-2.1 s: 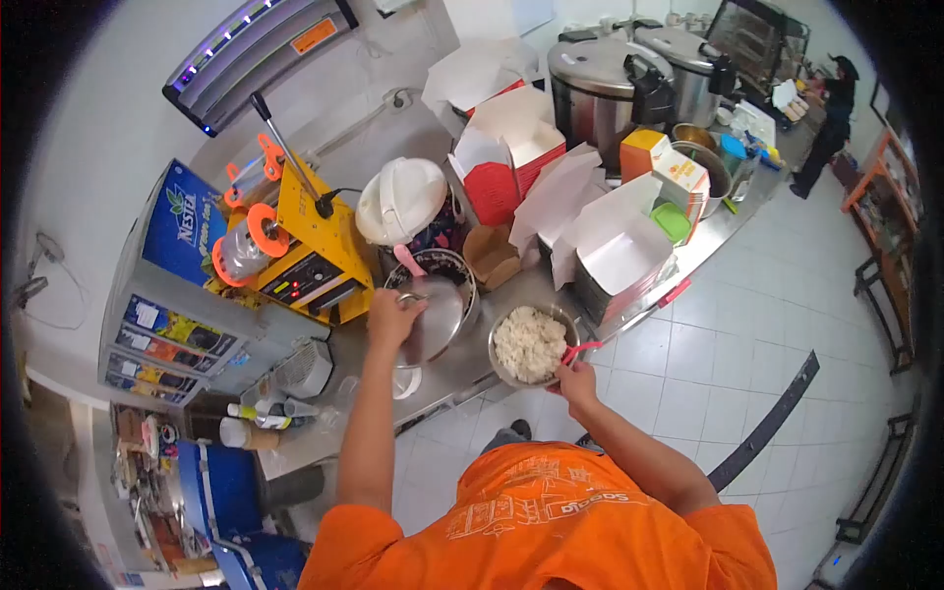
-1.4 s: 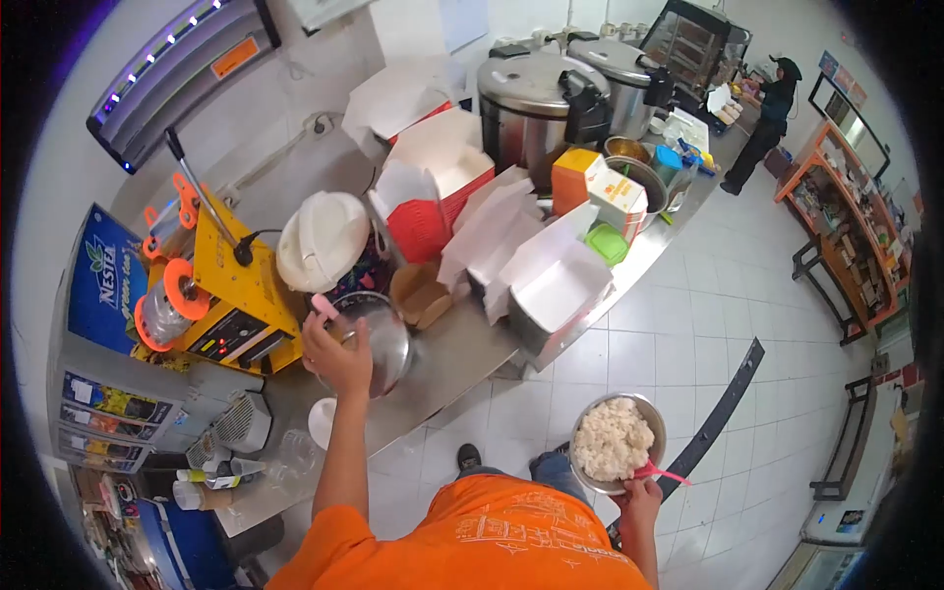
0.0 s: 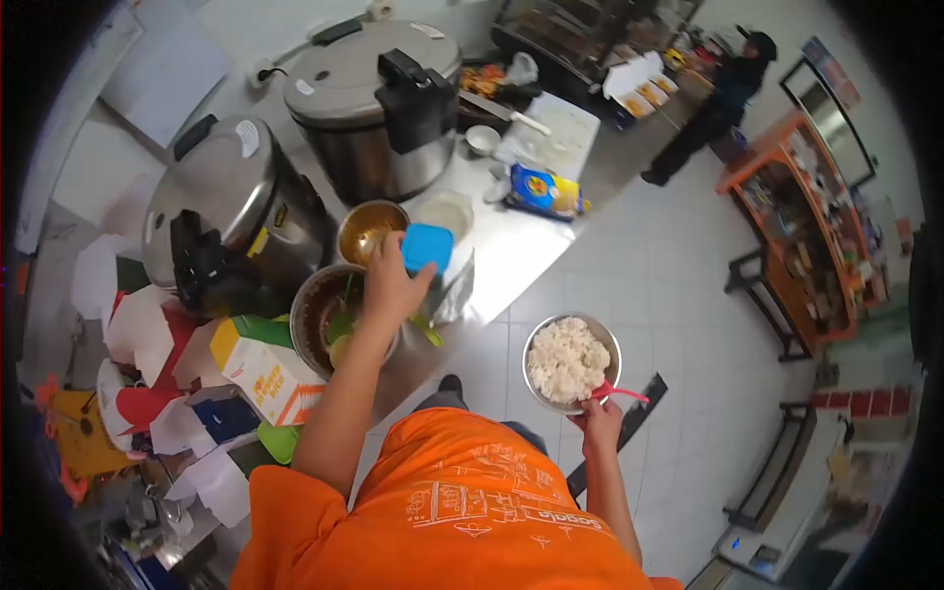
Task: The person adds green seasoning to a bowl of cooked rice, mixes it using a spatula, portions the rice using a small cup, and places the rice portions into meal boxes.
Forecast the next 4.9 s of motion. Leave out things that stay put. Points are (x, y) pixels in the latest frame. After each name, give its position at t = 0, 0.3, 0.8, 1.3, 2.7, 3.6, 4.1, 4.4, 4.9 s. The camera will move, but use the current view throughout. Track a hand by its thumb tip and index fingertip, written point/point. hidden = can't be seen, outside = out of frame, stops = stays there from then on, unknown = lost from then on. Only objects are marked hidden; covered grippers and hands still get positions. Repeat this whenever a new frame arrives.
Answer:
steel bowl of rice: (571, 361) (516, 257) (502, 247) (505, 247) (514, 225) stops
pink spatula: (614, 391) (564, 239) (544, 206) (540, 200) stops
blue square lid: (428, 246) (431, 246) (413, 278) (442, 210) (449, 204) stops
lime green measuring spoon: (428, 330) hidden hidden hidden (411, 378) (477, 60) (423, 20) (494, 96) (519, 120)
clear plastic food bag: (454, 295) (454, 295) (454, 295) (454, 295) (440, 292) hidden hidden (424, 296) (417, 291)
left hand: (432, 264)/(405, 231) (451, 250)/(412, 208) (452, 246)/(416, 208) (474, 191)/(443, 160) (436, 410)/(439, 410) (456, 267)/(469, 297) (406, 311)/(403, 321) (404, 303)/(404, 310) (499, 282)/(463, 280)
right hand: (586, 397)/(582, 392) (553, 261)/(547, 261) (543, 229)/(545, 233) (541, 224)/(549, 224) (456, 271)/(457, 269) (510, 110)/(492, 111) (424, 124)/(418, 147) (498, 112)/(494, 137) (549, 130)/(536, 153)

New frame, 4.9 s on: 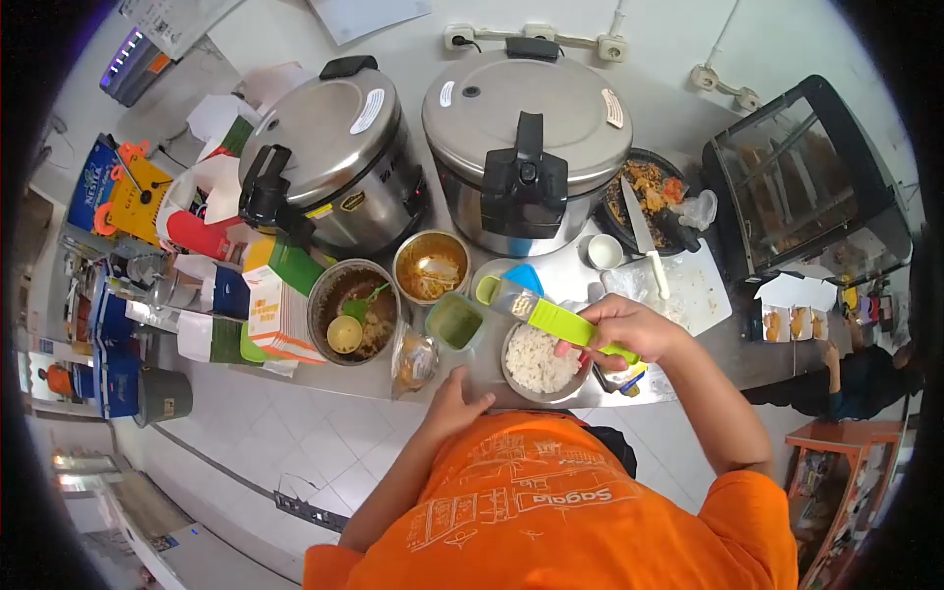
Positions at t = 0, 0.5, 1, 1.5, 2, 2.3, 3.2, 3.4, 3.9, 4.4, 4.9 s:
green seasoning container: (454, 323) (455, 326) (481, 341) (502, 346) (502, 348) (474, 342) (496, 343) (513, 356) (498, 347) (493, 348) (505, 345)
lime green measuring spoon: (555, 320) (466, 324) (473, 355) (557, 345) (605, 357) (618, 361) (598, 377) (540, 370) (579, 366) (611, 380) (582, 370)
left hand: (482, 394)/(464, 364) (479, 349)/(426, 316) (486, 350)/(448, 321) (507, 360)/(477, 321) (508, 366)/(475, 328) (485, 362)/(451, 328) (494, 362)/(468, 324) (506, 370)/(495, 327) (495, 364)/(479, 323) (494, 364)/(471, 323) (500, 357)/(483, 317)
right hand: (599, 341)/(564, 352) (495, 324)/(491, 313) (484, 373)/(481, 358) (600, 333)/(589, 332) (652, 355)/(641, 352) (649, 366)/(644, 360) (604, 396)/(612, 381) (547, 393)/(541, 380) (616, 360)/(607, 355) (618, 396)/(622, 387) (591, 385)/(594, 373)

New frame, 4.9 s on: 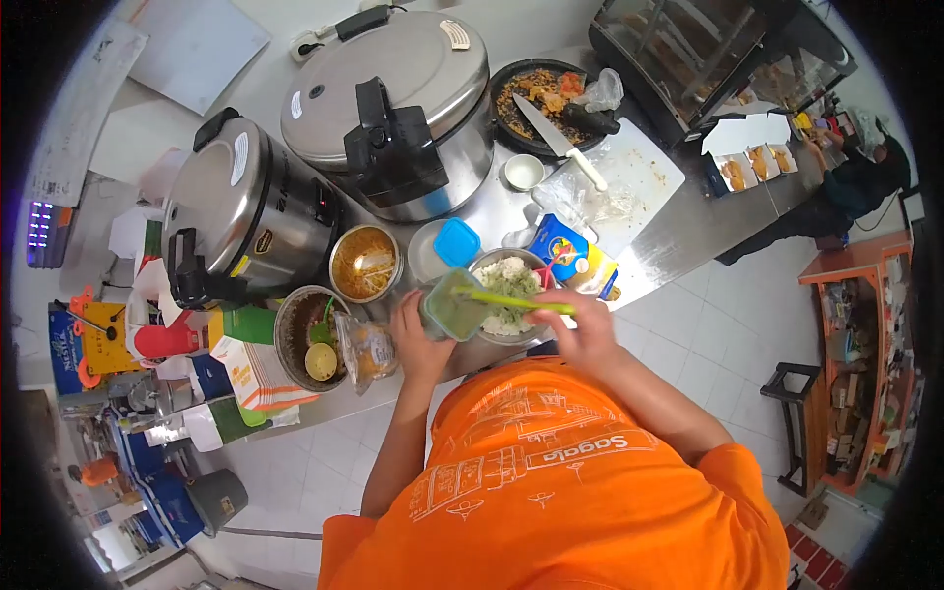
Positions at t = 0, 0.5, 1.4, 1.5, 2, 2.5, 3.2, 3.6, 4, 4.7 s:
pink spatula: (546, 276) (546, 276) (546, 276) (546, 276) (546, 276) (546, 276) (546, 276) (546, 276) (531, 291) (522, 302)
green seasoning container: (454, 305) (448, 302) (441, 315) (440, 319) (413, 322) stops
lime green measuring spoon: (513, 301) (502, 293) (534, 289) (484, 311) (438, 319) (434, 311) stops
left hand: (454, 319)/(418, 289) (457, 318)/(414, 289) (448, 334)/(407, 310) (446, 337)/(408, 310) (436, 328)/(404, 311) (434, 322)/(418, 309) (434, 353)/(387, 335) (441, 417)/(446, 427) (489, 330)/(495, 333) (492, 313)/(490, 314)
right hand: (540, 311)/(538, 297) (548, 268)/(539, 267) (579, 274)/(569, 272) (511, 312)/(504, 304) (444, 309)/(443, 302) (442, 297)/(444, 294) (466, 305)/(464, 262) (538, 265)/(542, 248) (532, 290)/(546, 288) (536, 317)/(540, 314)

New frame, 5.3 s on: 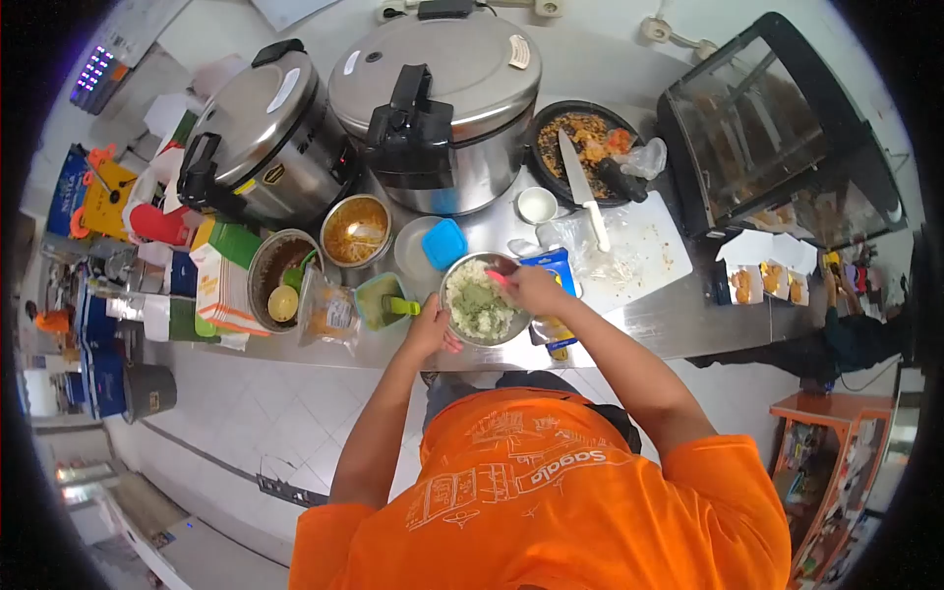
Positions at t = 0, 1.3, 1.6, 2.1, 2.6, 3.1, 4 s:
pink spatula: (499, 277) (489, 285) (495, 286) (497, 289) (495, 303) stops
left hand: (450, 306)/(449, 300) (449, 306)/(442, 290) (450, 305)/(436, 290) (451, 320)/(441, 298) (447, 302)/(440, 285) (461, 326)/(443, 304) (442, 296)/(436, 278)
right hand: (507, 286)/(511, 288) (500, 308)/(507, 313) (503, 304)/(505, 302) (516, 306)/(492, 288) (494, 333)/(499, 329) (500, 323)/(494, 314) (483, 335)/(485, 326)

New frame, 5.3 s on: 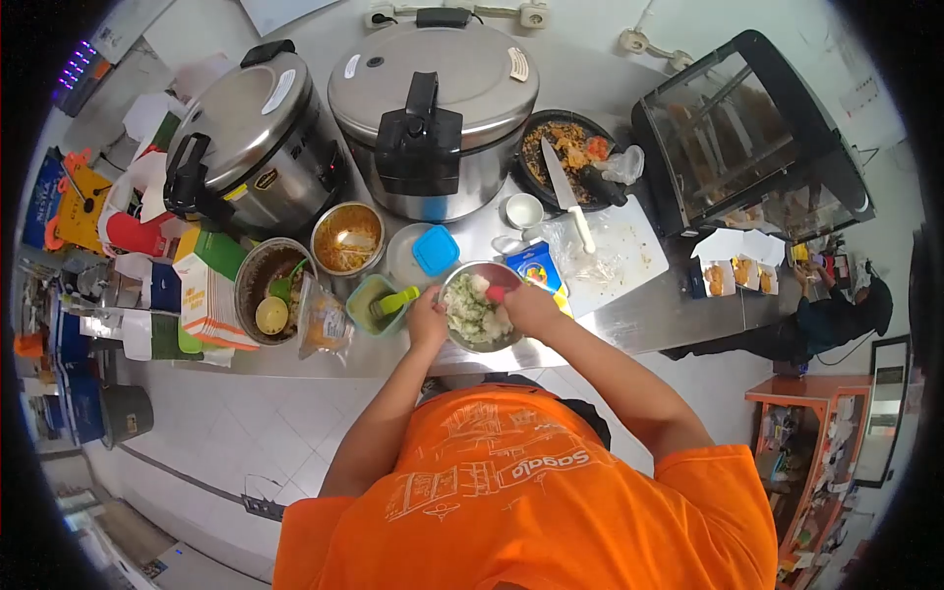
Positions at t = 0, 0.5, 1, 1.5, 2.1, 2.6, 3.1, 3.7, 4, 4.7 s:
pink spatula: (496, 294) (493, 292) (498, 297) (494, 290) (493, 308) (481, 328) (479, 277) (486, 317) (488, 311) (492, 339)
left hand: (442, 300)/(439, 285) (441, 288)/(440, 274) (443, 289)/(440, 275) (453, 319)/(440, 310) (446, 311)/(436, 294) (452, 319)/(435, 302) (441, 311)/(434, 292) (443, 300)/(439, 301) stops
right hand: (508, 311)/(511, 311) (510, 303)/(513, 307) (504, 312)/(501, 313) (509, 300)/(510, 300) (507, 314)/(497, 313) (498, 343)/(491, 338) (494, 285)/(501, 287) (493, 340)/(497, 342) (507, 325)/(507, 326) (508, 344)/(502, 339)

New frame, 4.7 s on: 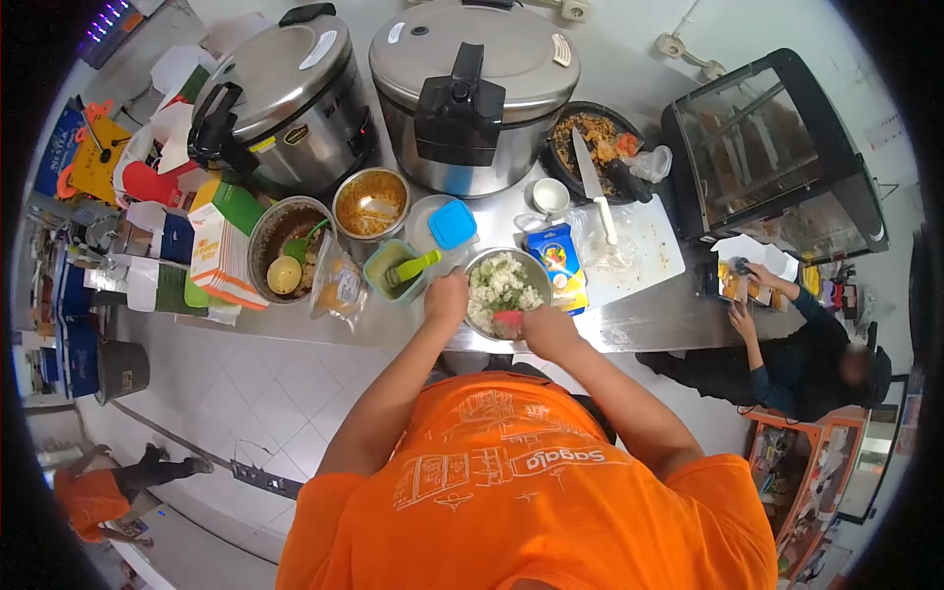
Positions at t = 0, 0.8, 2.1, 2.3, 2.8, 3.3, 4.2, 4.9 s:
pink spatula: (509, 317) (499, 279) (509, 292) (509, 275) (495, 280) (510, 277) (498, 301) (491, 289)
left hand: (466, 273)/(461, 275) (462, 260)/(459, 256) (359, 444)/(351, 432) (437, 335)/(429, 321) (467, 291)/(464, 285) (458, 282)/(454, 268) (460, 268)/(451, 254) (459, 283)/(457, 260)
right hand: (525, 323)/(519, 318) (514, 289)/(515, 291) (525, 293)/(518, 295) (530, 284)/(534, 285) (505, 295)/(507, 298) (533, 285)/(537, 287) (519, 314)/(523, 313) (508, 311)/(507, 307)

